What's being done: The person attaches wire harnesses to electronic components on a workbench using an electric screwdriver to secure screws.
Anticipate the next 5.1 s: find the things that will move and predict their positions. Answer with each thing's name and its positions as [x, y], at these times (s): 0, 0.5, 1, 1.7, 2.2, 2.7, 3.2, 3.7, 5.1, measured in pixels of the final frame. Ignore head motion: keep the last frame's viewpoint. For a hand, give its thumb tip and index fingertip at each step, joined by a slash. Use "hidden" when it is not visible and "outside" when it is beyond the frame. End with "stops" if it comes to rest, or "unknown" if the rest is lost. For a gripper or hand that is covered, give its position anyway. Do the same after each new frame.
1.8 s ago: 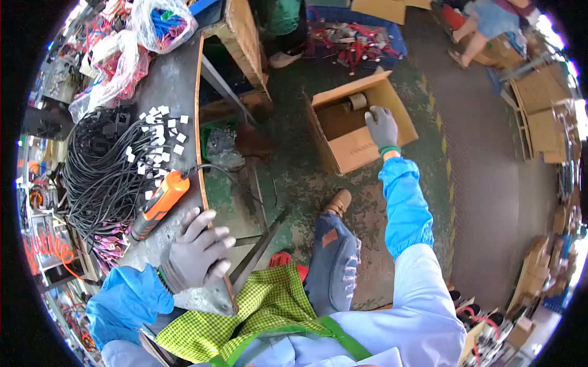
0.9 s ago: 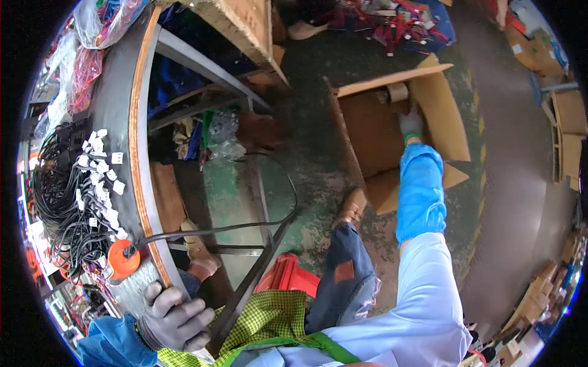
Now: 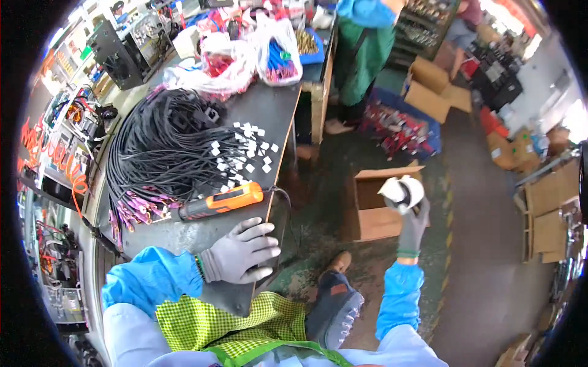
open cardboard box: [381, 205] [381, 205] [381, 205] [381, 205] [385, 202] [374, 195] stops
white cylindrical component with bracket: [402, 193] [187, 247] [191, 250] [183, 248] stops
left hand: [269, 270]/[275, 253] [192, 246]/[185, 202] [195, 234]/[197, 219] [243, 218]/[250, 185] [302, 151]/[308, 137] [290, 137]/[286, 129] [280, 140]/[275, 136] [277, 143]/[274, 139] [287, 142]/[289, 136]
right hand: [404, 203]/[417, 192] [212, 264]/[195, 246] [211, 301]/[203, 286] [380, 317]/[390, 312] [426, 173]/[430, 169] [409, 150]/[415, 150] [384, 135]/[399, 147] [389, 144]/[395, 143] [400, 107]/[400, 111]

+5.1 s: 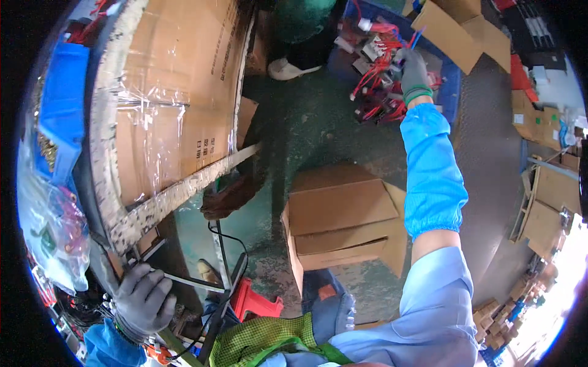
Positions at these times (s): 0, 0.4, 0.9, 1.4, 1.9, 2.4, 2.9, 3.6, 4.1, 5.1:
red wire harness with grey and black modules: [390, 60] hidden hidden hidden [81, 324] [78, 324] [78, 324] [78, 320] hidden [160, 362]
red wire harness with grey and black modules: [381, 53] hidden hidden hidden [82, 344] [85, 345] [77, 334] hidden hidden [77, 316]
left hand: [168, 298]/[164, 284] [176, 297]/[168, 282] [220, 363]/[213, 334] outside [155, 357]/[145, 348] [113, 349]/[101, 334] [115, 345]/[94, 340] unknown

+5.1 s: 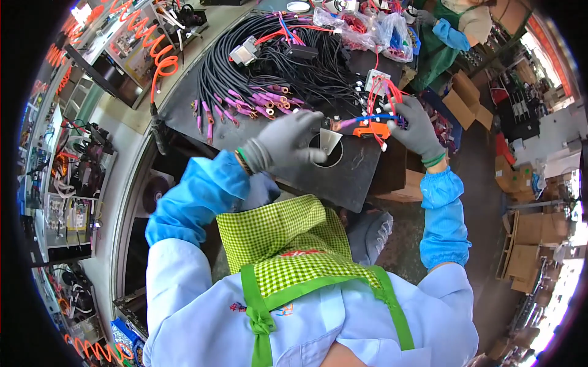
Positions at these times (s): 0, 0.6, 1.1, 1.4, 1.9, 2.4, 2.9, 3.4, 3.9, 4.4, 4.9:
orange electric screwdriver: [366, 130] [366, 130] [366, 130] [366, 130] [368, 131] [431, 133] [426, 124] [447, 126] [511, 174] [485, 154] [473, 153]
red wire harness with grey and black modules: [379, 101] [367, 108] [375, 102] [373, 99] [355, 92] [357, 92] [365, 110] [372, 98] stops
left hand: [323, 156]/[321, 111] [325, 158]/[307, 108] [351, 115]/[331, 107] [358, 116]/[335, 117] [343, 114]/[332, 129] [347, 127]/[328, 126] [338, 147]/[322, 140] [358, 146]/[352, 118] [436, 189]/[436, 185] [415, 41]/[415, 36] [406, 43]/[407, 39]
right hand: [392, 124]/[391, 108] [357, 143]/[355, 125] [399, 128]/[405, 114] [394, 126]/[394, 126] [399, 124]/[391, 123] [474, 126]/[468, 114] [407, 142]/[418, 101] [419, 164]/[412, 117] [497, 214]/[526, 160] [482, 183]/[496, 158] [474, 175]/[481, 154]

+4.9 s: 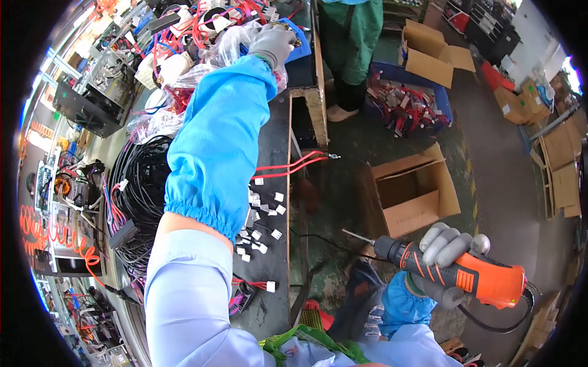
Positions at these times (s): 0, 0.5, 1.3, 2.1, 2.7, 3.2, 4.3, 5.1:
orange electric screwdriver: [452, 270] [449, 272] [465, 365] hidden hidden hidden [455, 344] [444, 340]
small brass screw: hidden hidden hidden [247, 350] [228, 305] [234, 286] [327, 243] [326, 248]
left hand: [290, 45]/[291, 39] [288, 45]/[293, 38] [265, 1]/[269, 2] [212, 335]/[256, 343] [198, 289]/[230, 294] [200, 260]/[245, 285] [255, 66]/[260, 64] [208, 17]/[208, 11]
right hand: [454, 310]/[481, 239] [452, 310]/[477, 239] [473, 361]/[523, 286] unknown

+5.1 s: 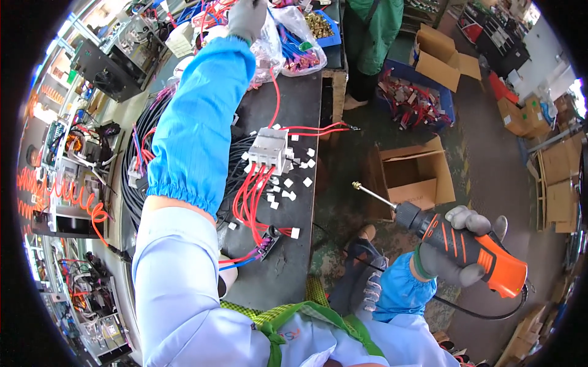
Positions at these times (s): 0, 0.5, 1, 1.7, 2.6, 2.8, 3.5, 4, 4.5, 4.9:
orange electric screwdriver: [462, 248] [463, 320] outside [258, 354] outside outside outside outside outside outside
small brass screw: [356, 185] [326, 228] [207, 300] [184, 299] [171, 333] [174, 338] [183, 325] [186, 317] [185, 317] [175, 331]
short blue wire with ring terminals: hidden hidden [184, 268] [205, 256] [201, 250] [202, 252] [210, 276] [209, 277] [209, 280] [208, 286]
left hand: outside [116, 122]/[129, 76] [185, 275]/[182, 260] [209, 269]/[211, 257] [207, 257]/[203, 247] [208, 263]/[207, 251] [217, 269]/[229, 263] [215, 269]/[227, 260] [210, 268]/[225, 262] [197, 263]/[224, 262]
right hand: [478, 288]/[506, 217] [473, 364]/[523, 296] outside/[384, 361] outside/[250, 312] outside/[269, 337] outside/[296, 363] outside/[293, 332] outside/[311, 328] outside/[287, 336] outside/[254, 353]

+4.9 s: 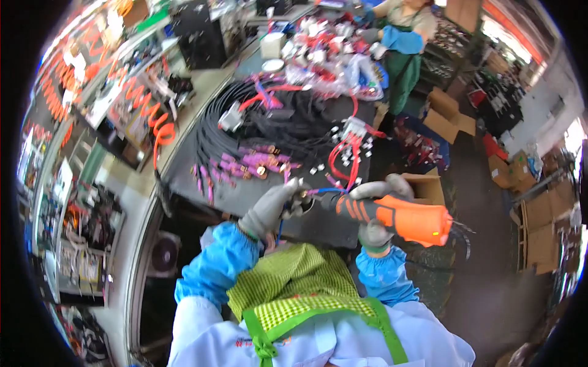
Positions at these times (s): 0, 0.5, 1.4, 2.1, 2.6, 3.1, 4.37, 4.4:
orange electric screwdriver: [390, 215] [384, 224] [384, 226] [382, 222] [385, 221] [386, 221] [381, 210] [381, 211]
small brass screw: [304, 195] [302, 196] [295, 199] [291, 200] [291, 199] [297, 202] [286, 206] [287, 207]
short blue wire with ring terminals: [283, 211] [283, 204] [287, 197] [286, 197] [287, 195] [278, 209] [270, 189] [270, 190]
left hand: [290, 181]/[305, 191] [295, 184]/[305, 191] [288, 180]/[305, 192] [288, 182]/[303, 193] [288, 180]/[303, 189] [284, 183]/[300, 197] [273, 182]/[285, 194] [275, 186]/[285, 196]
right hand: [371, 231]/[391, 178] [358, 226]/[382, 186] [366, 236]/[393, 181] [365, 233]/[390, 178] [367, 233]/[395, 175] [365, 227]/[390, 180] [371, 215]/[391, 163] [372, 214]/[392, 162]

